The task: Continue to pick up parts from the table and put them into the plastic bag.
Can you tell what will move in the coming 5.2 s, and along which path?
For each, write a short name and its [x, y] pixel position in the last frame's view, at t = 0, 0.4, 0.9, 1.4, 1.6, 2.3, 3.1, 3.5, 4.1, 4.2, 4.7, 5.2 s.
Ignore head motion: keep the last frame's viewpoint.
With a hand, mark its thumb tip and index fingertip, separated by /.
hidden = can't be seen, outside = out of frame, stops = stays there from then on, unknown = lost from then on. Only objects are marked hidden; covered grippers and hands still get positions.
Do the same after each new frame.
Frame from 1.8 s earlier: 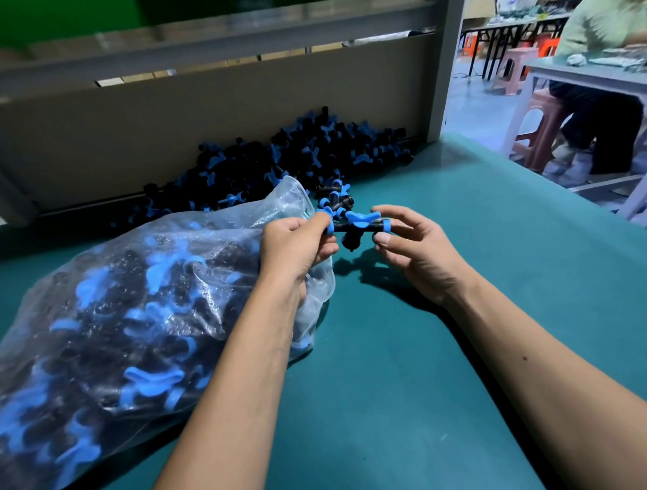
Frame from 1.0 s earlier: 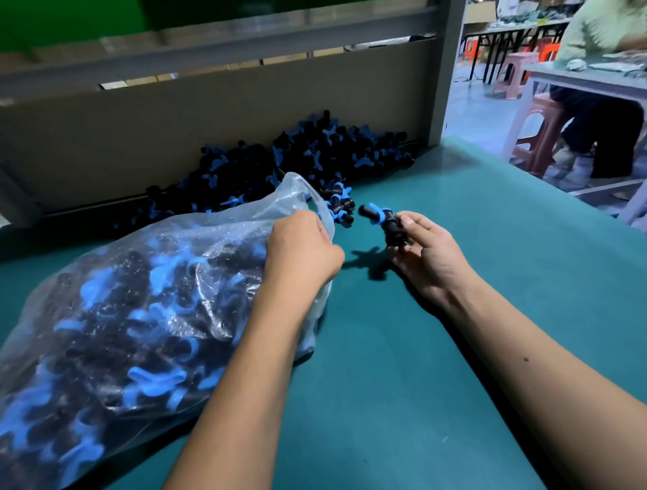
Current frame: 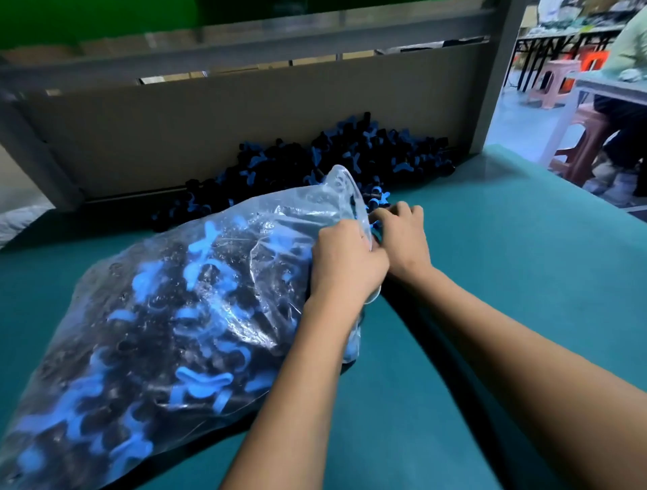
clear plastic bag of parts: [192, 323] [196, 326] [203, 317] [203, 317] [203, 317] [206, 314] [193, 339] [192, 324] [194, 320] [197, 318] stops
black and blue tee valve: [376, 224] [386, 235] [409, 246] [419, 244] [411, 244] [427, 216] hidden hidden hidden hidden hidden hidden
black and blue tee valve: [376, 197] [376, 197] [376, 197] [376, 197] [376, 197] [376, 197] [376, 197] [376, 197] [375, 213] [384, 228] [417, 254] [413, 250]
left hand: [369, 250]/[366, 252] [369, 255]/[365, 257] [397, 254]/[390, 243] [397, 249]/[394, 243] [400, 244]/[395, 242] [429, 246]/[397, 222] [408, 206]/[412, 192] [366, 245]/[371, 238] [357, 266]/[367, 263] [357, 266]/[368, 264] [401, 273]/[388, 260] [397, 261]/[393, 257]
right hand: [373, 232]/[371, 219] [396, 246]/[404, 249] [428, 240]/[429, 243] [427, 237]/[427, 238] [428, 239]/[425, 241] [441, 230]/[426, 237] unknown

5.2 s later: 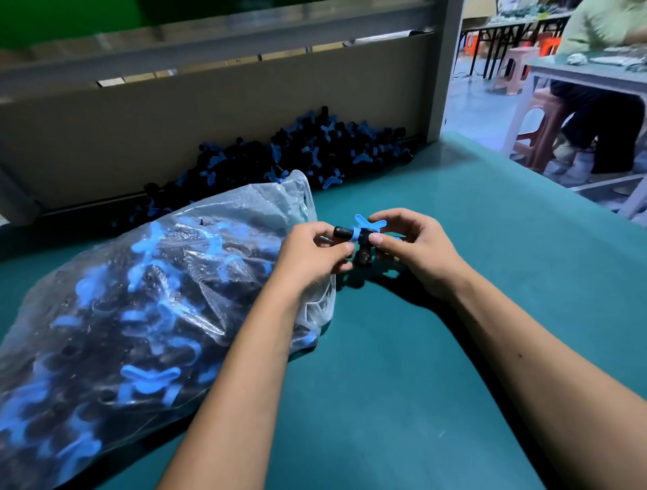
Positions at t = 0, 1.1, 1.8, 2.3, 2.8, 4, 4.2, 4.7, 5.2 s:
clear plastic bag of parts: [157, 318] [157, 318] [157, 318] [155, 323] [153, 324] [114, 332] [132, 332] [131, 328] [140, 327]
black and blue tee valve: [362, 236] [359, 239] [360, 216] [418, 189] [354, 222] hidden hidden hidden hidden
left hand: [349, 249]/[346, 245] [355, 256]/[346, 246] [346, 218]/[343, 234] [335, 270]/[313, 221] [312, 198]/[313, 195] [327, 202]/[321, 195] [316, 250]/[327, 242] [314, 258]/[324, 250] [313, 255]/[324, 250]
right hand: [370, 238]/[371, 226] [367, 238]/[367, 222] [359, 242]/[370, 225] [429, 200]/[398, 214] [368, 224]/[364, 222] [306, 216]/[307, 219] [344, 206]/[339, 208] [294, 213]/[282, 182] [324, 216]/[331, 214]

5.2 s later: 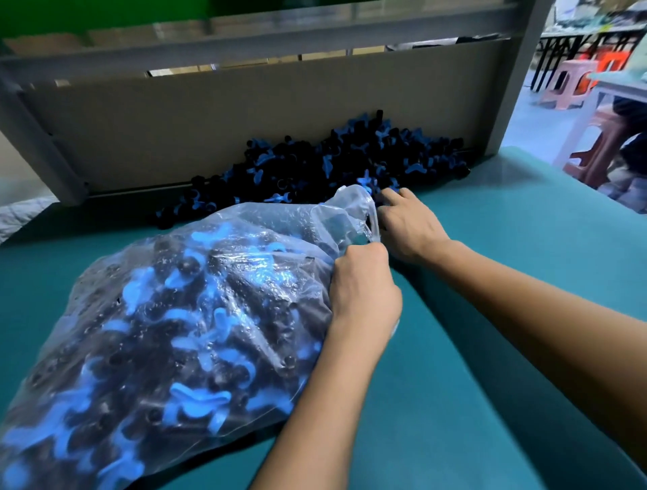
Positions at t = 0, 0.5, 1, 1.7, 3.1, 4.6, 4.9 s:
black and blue tee valve: hidden [441, 257] [423, 258] [423, 255] [434, 243] hidden hidden
left hand: [369, 272]/[383, 268] [408, 241]/[400, 243] [417, 261]/[396, 249] [418, 262]/[398, 247] [382, 293]/[374, 239] [376, 262]/[394, 248] [383, 271]/[399, 260]
right hand: [375, 228]/[381, 226] [441, 254]/[436, 242] [431, 264]/[431, 257] [434, 254]/[433, 255] [431, 265]/[452, 265] [392, 240]/[397, 213] [390, 242]/[384, 213]

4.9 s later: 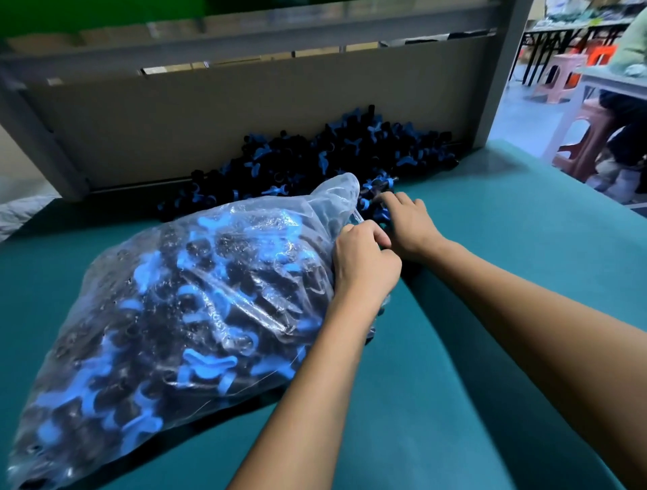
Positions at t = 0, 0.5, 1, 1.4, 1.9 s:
black and blue tee valve: [381, 212] [419, 243] [412, 235] [411, 239] [407, 231]
left hand: [375, 254]/[390, 244] [406, 238]/[395, 226] [405, 241]/[399, 233] [406, 250]/[401, 235] [396, 239]/[393, 229]
right hand: [382, 230]/[376, 203] [432, 223]/[423, 244] [435, 234]/[430, 227] [423, 240]/[424, 230] [434, 232]/[439, 219]

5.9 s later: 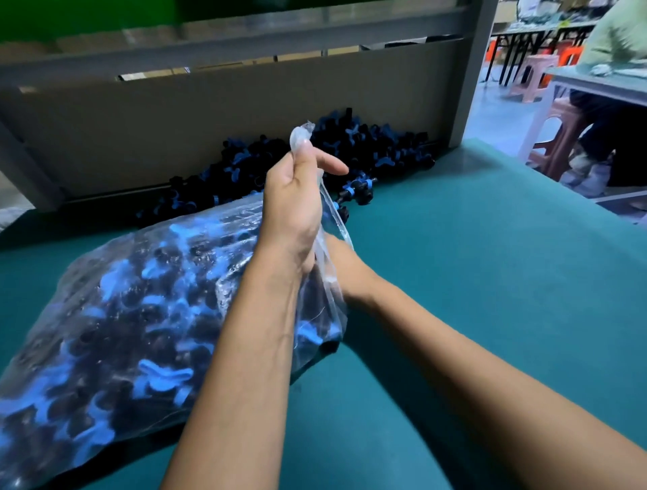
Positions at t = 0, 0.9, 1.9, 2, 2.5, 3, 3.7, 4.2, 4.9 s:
clear plastic bag of parts: [167, 323] [166, 320] [169, 316] [171, 316] [173, 315] [180, 322] stops
black and blue tee valve: [342, 211] [342, 211] [342, 211] [342, 211] [371, 236] [399, 225] [375, 234] stops
left hand: [301, 142]/[342, 177] [281, 165]/[314, 165] [308, 174]/[298, 167] [289, 181]/[274, 150] [339, 187]/[350, 186] [376, 237]/[369, 228] [366, 245]/[356, 234] [365, 244]/[360, 233] [363, 237]/[357, 230]
right hand: [304, 253]/[297, 243] [373, 216]/[371, 210] [375, 217]/[366, 187] [363, 212]/[334, 185] [370, 243]/[380, 228] [402, 219]/[390, 222] [380, 232]/[367, 230] [386, 225]/[381, 225] [378, 235]/[376, 233]

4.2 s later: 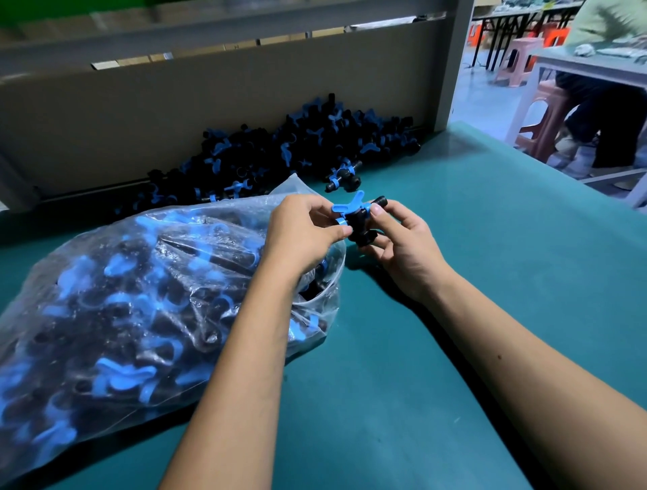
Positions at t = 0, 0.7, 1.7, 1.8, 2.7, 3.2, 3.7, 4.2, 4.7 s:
clear plastic bag of parts: [154, 321] [154, 321] [155, 318] [155, 319] [115, 323] [141, 318] [147, 315] [150, 313] [154, 308]
black and blue tee valve: [357, 217] [353, 221] [397, 199] [393, 200] hidden hidden hidden hidden hidden
black and blue tee valve: [345, 177] [345, 177] [345, 177] [345, 177] [345, 177] [344, 175] [362, 205] [355, 220] [377, 200]
left hand: [349, 230]/[344, 219] [346, 223]/[340, 217] [322, 237]/[353, 206] [299, 230]/[344, 199] [306, 194]/[331, 156] [323, 235]/[345, 227] [328, 213]/[339, 205] [329, 216]/[340, 198] [331, 211]/[338, 198]
right hand: [370, 209]/[364, 211] [362, 220]/[360, 218] [399, 213]/[380, 205] [395, 213]/[377, 207] [302, 220]/[292, 219] [347, 212]/[334, 183] [357, 213]/[380, 193] [372, 219]/[366, 211] [394, 191]/[381, 195]

